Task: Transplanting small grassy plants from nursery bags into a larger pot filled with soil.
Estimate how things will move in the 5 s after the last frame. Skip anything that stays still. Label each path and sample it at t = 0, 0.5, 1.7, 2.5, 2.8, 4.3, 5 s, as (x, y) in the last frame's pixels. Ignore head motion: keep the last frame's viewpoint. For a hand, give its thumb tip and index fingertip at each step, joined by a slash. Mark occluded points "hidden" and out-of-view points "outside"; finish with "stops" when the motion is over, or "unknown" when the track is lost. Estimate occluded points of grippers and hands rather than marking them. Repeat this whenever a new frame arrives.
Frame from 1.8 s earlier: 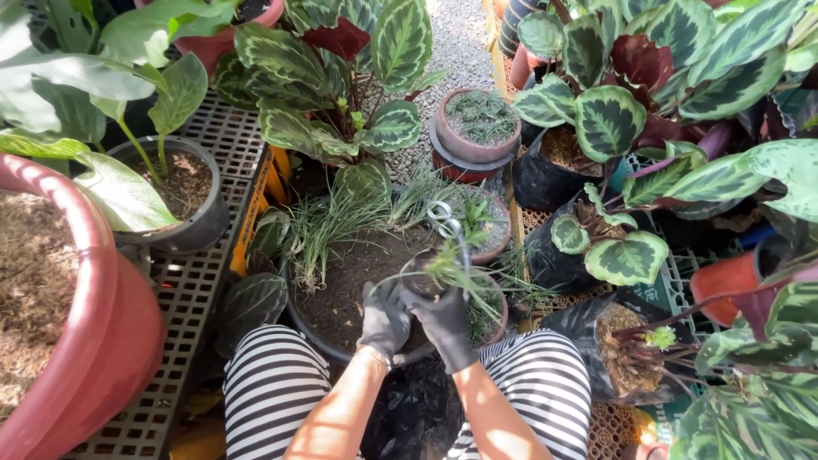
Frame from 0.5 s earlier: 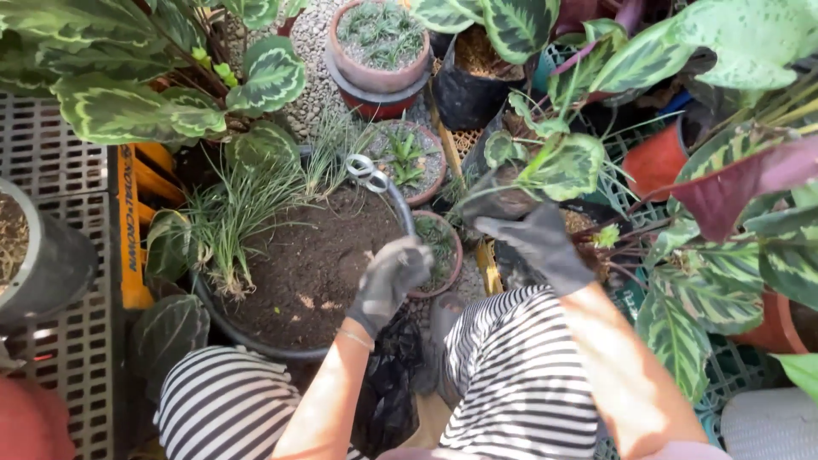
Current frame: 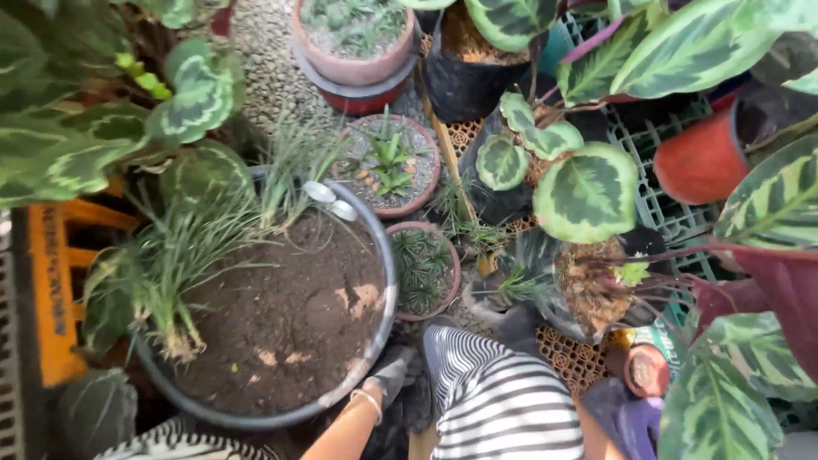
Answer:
small grassy plant in a black nursery bag: (511, 291) (477, 271) (463, 263) (437, 308) stops
left hand: (413, 346)/(426, 351) (400, 283)/(392, 295) (410, 298)/(414, 299) (338, 330)/(349, 311) (183, 353)/(198, 329) (55, 376)/(60, 332) (48, 379)/(66, 343)
right hand: (492, 292)/(497, 280) (489, 261)/(485, 261) (446, 277)/(463, 263) (369, 309)/(360, 301) (320, 445)/(317, 433) (348, 414)/(345, 396) (352, 408)/(364, 389)

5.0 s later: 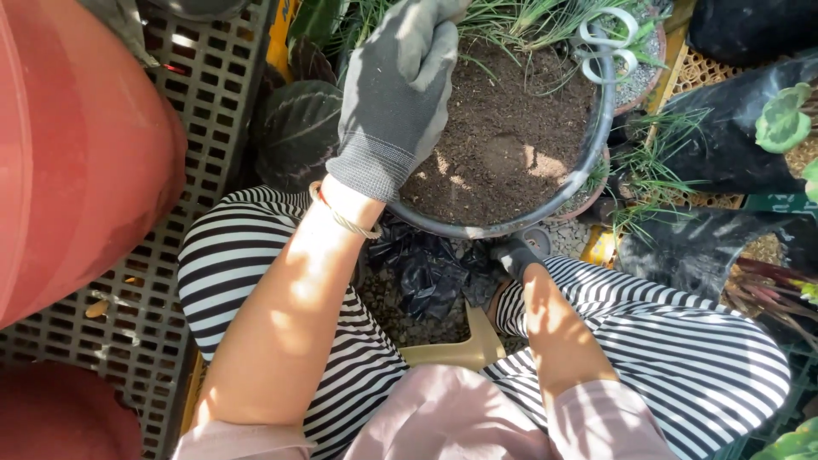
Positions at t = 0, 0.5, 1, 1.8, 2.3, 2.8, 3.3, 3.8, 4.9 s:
small black plastic nursery bag: (479, 272) (496, 266) (581, 252) (510, 101) (538, 127) (494, 129) (500, 138) (505, 144) (483, 82)
left hand: (439, 29)/(459, 7) (451, 34)/outside (466, 115)/(475, 95) (492, 145)/(484, 124) (518, 136)/(507, 137) (493, 128)/(478, 129) (490, 131)/(476, 141) (494, 124)/(490, 114) (463, 77)/(466, 71)
right hand: (463, 258)/(471, 252) (511, 247)/(522, 249) (611, 240)/(599, 251) (534, 122)/(527, 119) (553, 149)/(558, 140) (527, 135)/(529, 123) (506, 188)/(509, 154) (506, 175)/(513, 167) (494, 201)/(491, 170)

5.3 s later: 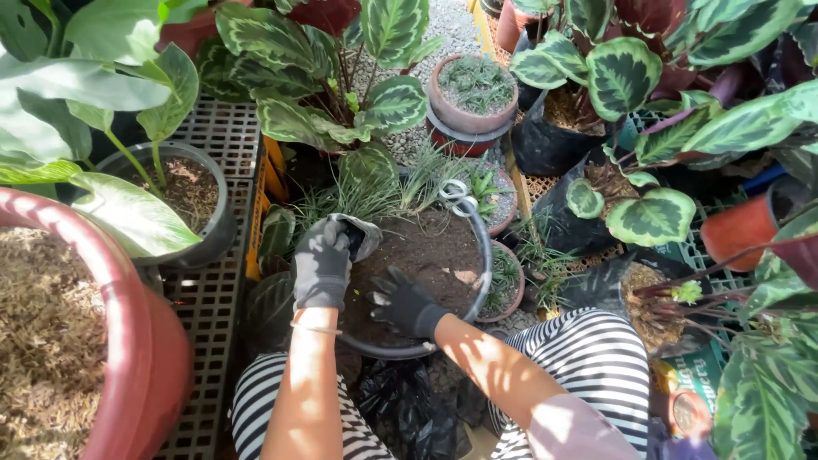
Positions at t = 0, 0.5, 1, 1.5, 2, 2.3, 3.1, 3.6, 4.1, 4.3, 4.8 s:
small black plastic nursery bag: (360, 238) (379, 235) (384, 237) (352, 224) (388, 244) (406, 253) (420, 253) (423, 259) (407, 245) (406, 246) (426, 229)
left hand: (348, 234)/(348, 228) (367, 239)/(369, 229) (369, 243)/(370, 231) (337, 205)/(336, 203) (370, 256)/(369, 252) (397, 255)/(399, 253) (415, 258)/(417, 249) (420, 256)/(421, 249) (393, 243)/(404, 234) (396, 244)/(402, 234) (379, 225)/(387, 213)
right hand: (385, 327)/(373, 312) (418, 323)/(415, 313) (441, 264)/(443, 238) (427, 241)/(442, 235) (399, 288)/(407, 251) (419, 261)/(420, 253) (426, 247)/(423, 245) (427, 238)/(434, 236) (437, 257)/(430, 233) (427, 260)/(410, 234) (429, 245)/(431, 241)

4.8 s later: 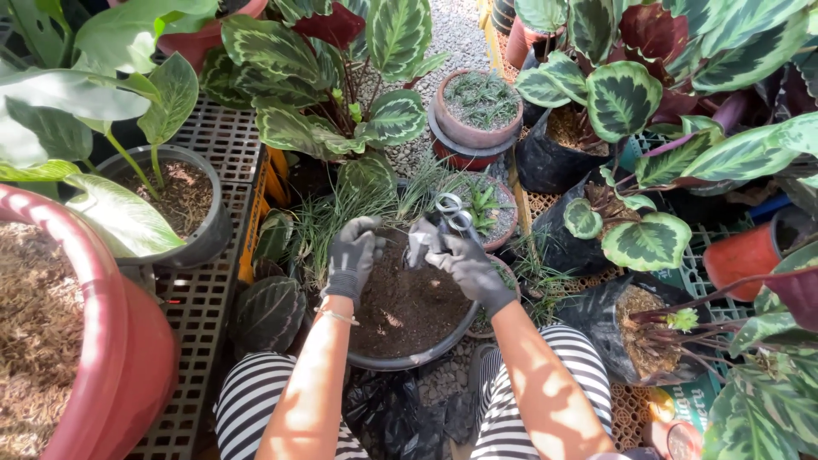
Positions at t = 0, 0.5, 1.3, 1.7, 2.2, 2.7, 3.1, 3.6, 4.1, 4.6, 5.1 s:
small black plastic nursery bag: (422, 243) (424, 243) (429, 214) (432, 217) (421, 226) (427, 228) (434, 235) (425, 216) (419, 208) (418, 219) (404, 259)
left hand: (376, 237)/(385, 225) (401, 254)/(397, 260) (411, 241)/(409, 246) (409, 242)/(406, 242) (397, 244)/(394, 246) (403, 242)/(405, 246) (415, 244)/(419, 251) (403, 240)/(405, 230) (412, 247)/(401, 250) (394, 249)/(388, 250) (392, 271)/(378, 265)
right hand: (424, 259)/(427, 255) (442, 253)/(444, 254) (417, 245)/(428, 243) (425, 236)/(431, 227) (429, 246)/(448, 218) (479, 218)/(479, 207) (438, 254)/(434, 233) (446, 240)/(448, 233) (425, 247)/(430, 242) (445, 227)/(465, 203) (411, 261)/(413, 252)

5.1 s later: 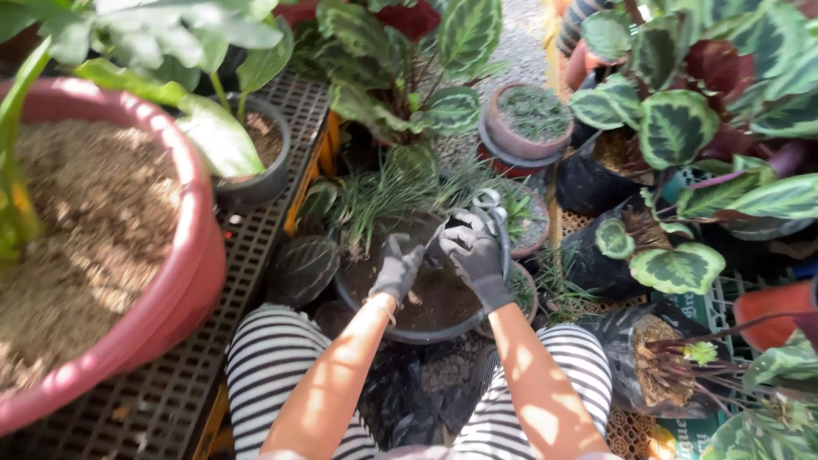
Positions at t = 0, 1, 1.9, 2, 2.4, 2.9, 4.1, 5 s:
small black plastic nursery bag: (435, 245) (429, 276) (451, 262) (452, 267) (441, 262) (431, 266) (433, 261) (423, 267)
left hand: (421, 253)/(408, 246) (422, 255)/(414, 261) (440, 257)/(445, 255) (446, 259)/(450, 258) (440, 260)/(440, 248) (419, 256)/(421, 254) (424, 265)/(434, 249) (417, 265)/(412, 261)
right hand: (441, 248)/(444, 240) (457, 323)/(468, 290) (468, 228)/(471, 217) (462, 229)/(464, 221) (450, 233)/(455, 224) (452, 255)/(454, 252) (449, 228)/(454, 222) (428, 310)/(434, 272)

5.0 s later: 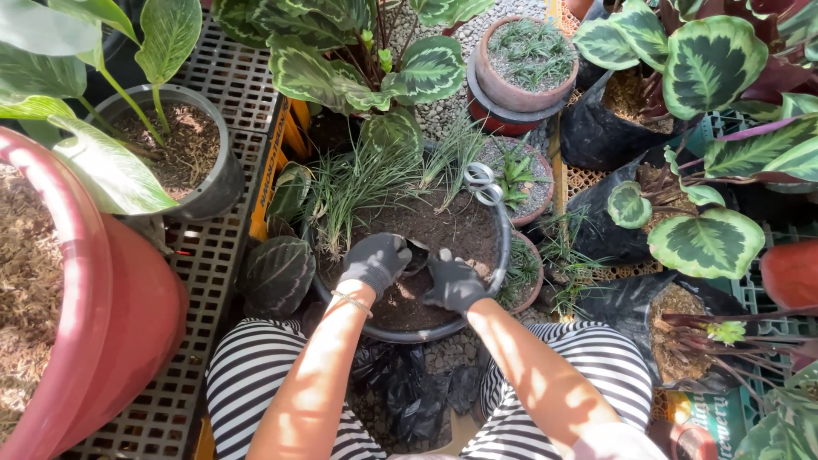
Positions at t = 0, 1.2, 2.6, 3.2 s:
left hand: (407, 256)/(402, 251) (397, 251)/(397, 245) (400, 257)/(399, 254) (405, 265)/(404, 268)
right hand: (424, 302)/(428, 257) (416, 228)/(418, 215) (422, 219)/(413, 195) (427, 258)/(422, 249)

